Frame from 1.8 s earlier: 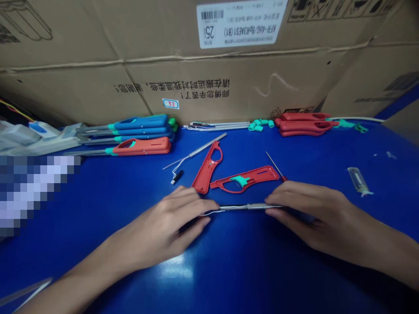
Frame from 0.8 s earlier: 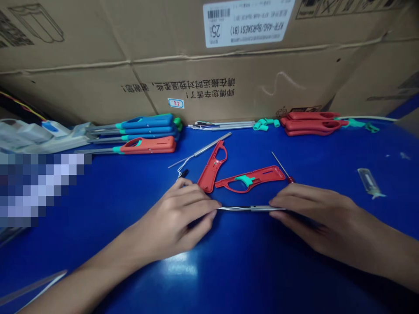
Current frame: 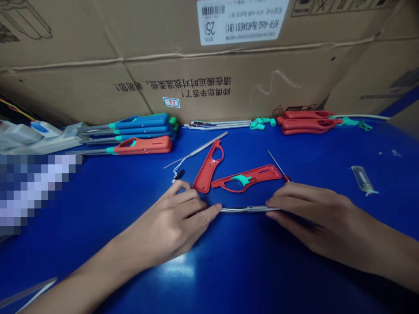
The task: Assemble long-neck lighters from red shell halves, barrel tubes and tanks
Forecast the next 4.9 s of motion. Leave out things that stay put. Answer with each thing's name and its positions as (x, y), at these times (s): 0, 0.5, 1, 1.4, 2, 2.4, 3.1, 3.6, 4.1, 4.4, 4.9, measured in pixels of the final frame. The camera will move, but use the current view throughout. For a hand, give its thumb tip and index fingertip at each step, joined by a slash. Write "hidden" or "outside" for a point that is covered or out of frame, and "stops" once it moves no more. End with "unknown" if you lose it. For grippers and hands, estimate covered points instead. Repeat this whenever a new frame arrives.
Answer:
metal barrel tube with wires and igniter: (263, 208) (262, 212) (255, 221) (249, 228) (247, 223) (246, 223) (245, 227) (244, 231) (243, 235) (243, 238) (253, 222)
left hand: (212, 216)/(226, 210) (213, 221)/(224, 219) (222, 226)/(224, 235) (226, 235)/(238, 239) (225, 234)/(233, 225) (222, 228)/(229, 225) (224, 232)/(230, 229) (224, 236)/(229, 238) (224, 236)/(230, 238) (223, 235)/(230, 242) (223, 230)/(228, 221)
right hand: (275, 213)/(267, 215) (274, 216)/(265, 217) (264, 225)/(255, 227) (259, 232)/(254, 238) (259, 229)/(250, 230) (259, 224)/(250, 227) (258, 231)/(252, 232) (258, 234)/(246, 231) (256, 238)/(246, 236) (255, 240)/(248, 241) (260, 225)/(254, 225)

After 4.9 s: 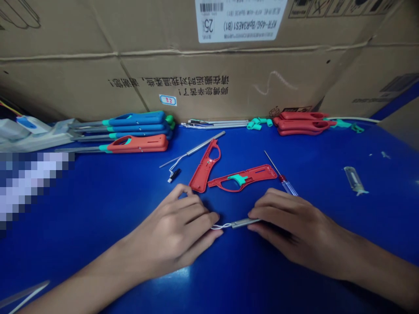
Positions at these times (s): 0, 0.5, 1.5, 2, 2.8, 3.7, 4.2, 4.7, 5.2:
metal barrel tube with wires and igniter: (249, 222) (255, 210) (255, 206) (259, 194) (285, 176) (192, 181) (203, 195) (205, 213) (189, 213)
red shell half (trigger side): (246, 178) (246, 178) (246, 178) (240, 178) (252, 199) (239, 217) (242, 198) (242, 212) (245, 223)
green plastic trigger: (239, 179) (239, 179) (239, 179) (232, 179) (240, 201) (230, 213) (234, 199) (236, 213) (237, 222)
left hand: (219, 230)/(224, 221) (209, 222)/(214, 214) (196, 193)/(205, 186) (203, 199)/(205, 182) (211, 209)/(210, 207) (197, 188)/(203, 187) (208, 198)/(215, 197) (210, 218)/(218, 217) (214, 220)/(226, 220)
right hand: (255, 225)/(249, 224) (260, 213)/(256, 214) (261, 210)/(253, 212) (270, 197)/(261, 200) (289, 177)/(276, 179) (249, 180)/(240, 155) (257, 194)/(251, 193) (264, 218)/(249, 215) (267, 227)/(256, 228)

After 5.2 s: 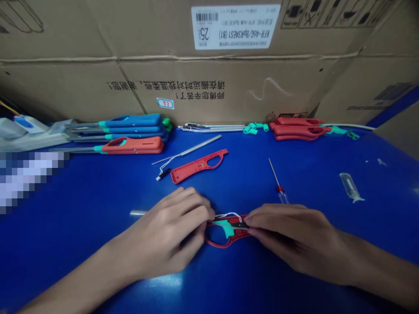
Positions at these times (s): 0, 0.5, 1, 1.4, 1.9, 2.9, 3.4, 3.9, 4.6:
left hand: (203, 225)/(216, 225) (213, 225)/(221, 224) (212, 230)/(219, 221) (210, 225)/(217, 216) (209, 221)/(205, 221) (207, 221)/(207, 224) (203, 221)/(206, 228) (201, 220)/(202, 229) (204, 223)/(211, 222)
right hand: (257, 234)/(246, 235) (257, 231)/(248, 233) (256, 229)/(247, 229) (255, 233)/(246, 233) (260, 232)/(251, 235) (258, 236)/(248, 237) (257, 240)/(248, 241) (254, 246)/(244, 244) (250, 235)/(238, 236)

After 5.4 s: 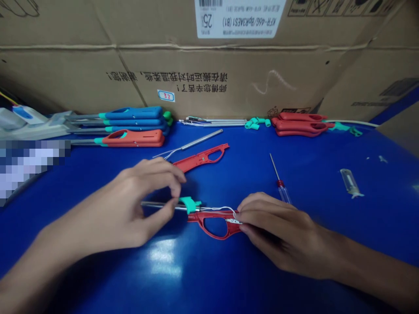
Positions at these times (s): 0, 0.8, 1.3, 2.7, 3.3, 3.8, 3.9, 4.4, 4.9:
metal barrel tube with wires and igniter: (167, 206) (165, 207) (167, 209) (163, 212) (164, 213) (163, 226) (163, 225) (164, 223) (160, 224)
green plastic trigger: (189, 205) (204, 211) (213, 226) (191, 236) (201, 246) stops
left hand: (174, 201)/(177, 203) (188, 204)/(191, 208) (199, 219)/(204, 225) (178, 222)/(181, 225) (178, 218)/(181, 216) (172, 227)/(178, 228) (173, 228)/(180, 226) (177, 227)/(188, 219) (219, 249)/(228, 219)
right hand: (248, 229)/(236, 229) (246, 234)/(235, 232) (249, 232)/(232, 228) (248, 233)/(243, 241) (247, 233)/(244, 241) (248, 233)/(244, 241) (248, 232)/(244, 240) stops

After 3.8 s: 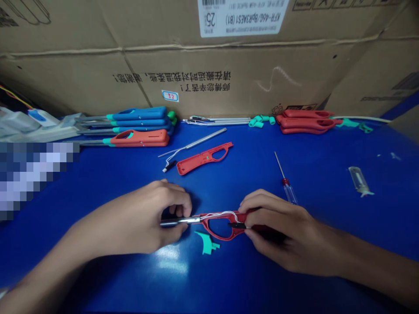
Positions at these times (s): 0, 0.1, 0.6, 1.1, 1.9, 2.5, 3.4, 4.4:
metal barrel tube with wires and igniter: (170, 222) (170, 222) (171, 220) (168, 221) (175, 221) (176, 216) (174, 218) (180, 218)
green plastic trigger: (208, 243) (208, 243) (208, 243) (208, 243) (204, 236) (221, 220) (227, 220) (226, 221)
left hand: (178, 224)/(184, 224) (180, 224)/(186, 223) (184, 224)/(194, 216) (225, 245)/(232, 217) (196, 242)/(198, 236) (208, 216)/(212, 219) (216, 216)/(220, 218) (217, 216)/(220, 219)

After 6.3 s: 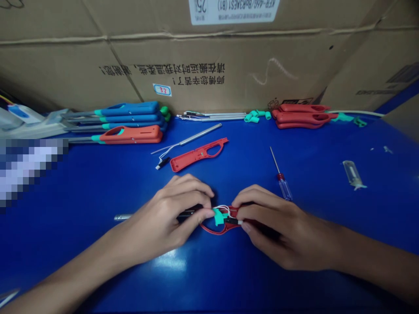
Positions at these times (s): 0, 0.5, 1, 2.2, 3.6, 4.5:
metal barrel tube with wires and igniter: (172, 214) (165, 216) stops
left hand: (210, 212)/(215, 213) (211, 220)/(215, 216) (213, 217)/(215, 217) (216, 214)/(214, 213) (223, 227)/(221, 214) (216, 230)/(228, 220)
right hand: (248, 226)/(237, 230) (248, 226)/(238, 230) (248, 224)/(237, 230) (245, 225)/(239, 231) (245, 224)/(233, 223) (247, 222)/(237, 219)

